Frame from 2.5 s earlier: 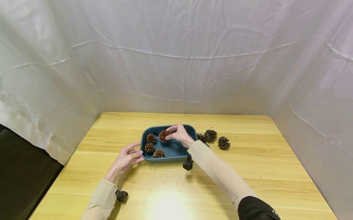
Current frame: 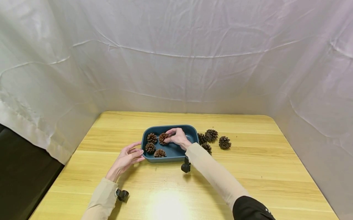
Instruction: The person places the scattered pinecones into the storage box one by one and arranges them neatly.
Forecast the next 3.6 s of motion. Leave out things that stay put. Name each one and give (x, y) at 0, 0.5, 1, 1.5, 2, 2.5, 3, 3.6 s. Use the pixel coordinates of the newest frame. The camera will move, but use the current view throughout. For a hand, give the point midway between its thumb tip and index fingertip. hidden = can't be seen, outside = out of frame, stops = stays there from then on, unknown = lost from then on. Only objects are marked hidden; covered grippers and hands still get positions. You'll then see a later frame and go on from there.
right hand: (166, 138) (166, 138) (166, 137) (166, 137) (166, 137) (166, 137) (166, 136) (172, 133)

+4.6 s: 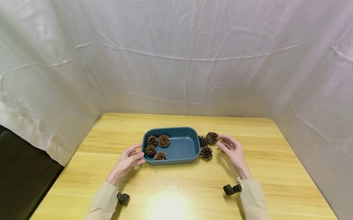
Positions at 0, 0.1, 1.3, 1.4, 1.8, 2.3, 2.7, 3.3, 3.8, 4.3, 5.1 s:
dark brown pinecone: (225, 145) (225, 145) (225, 145) (225, 145) (225, 145) (225, 148) (225, 148) (225, 146) (225, 143) (223, 141) (213, 138)
right hand: (219, 141) (223, 142) (232, 145) (231, 144) (229, 143) (227, 145) (227, 148) (228, 146) (230, 141) (228, 140) (217, 134)

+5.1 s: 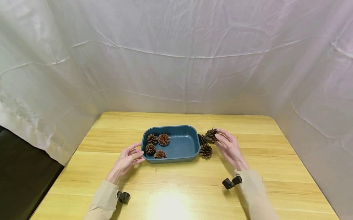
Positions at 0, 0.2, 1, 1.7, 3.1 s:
dark brown pinecone: (212, 136) (209, 136) (196, 136) (188, 138) (177, 142)
right hand: (217, 132) (214, 133) (199, 133) (189, 136) (177, 141)

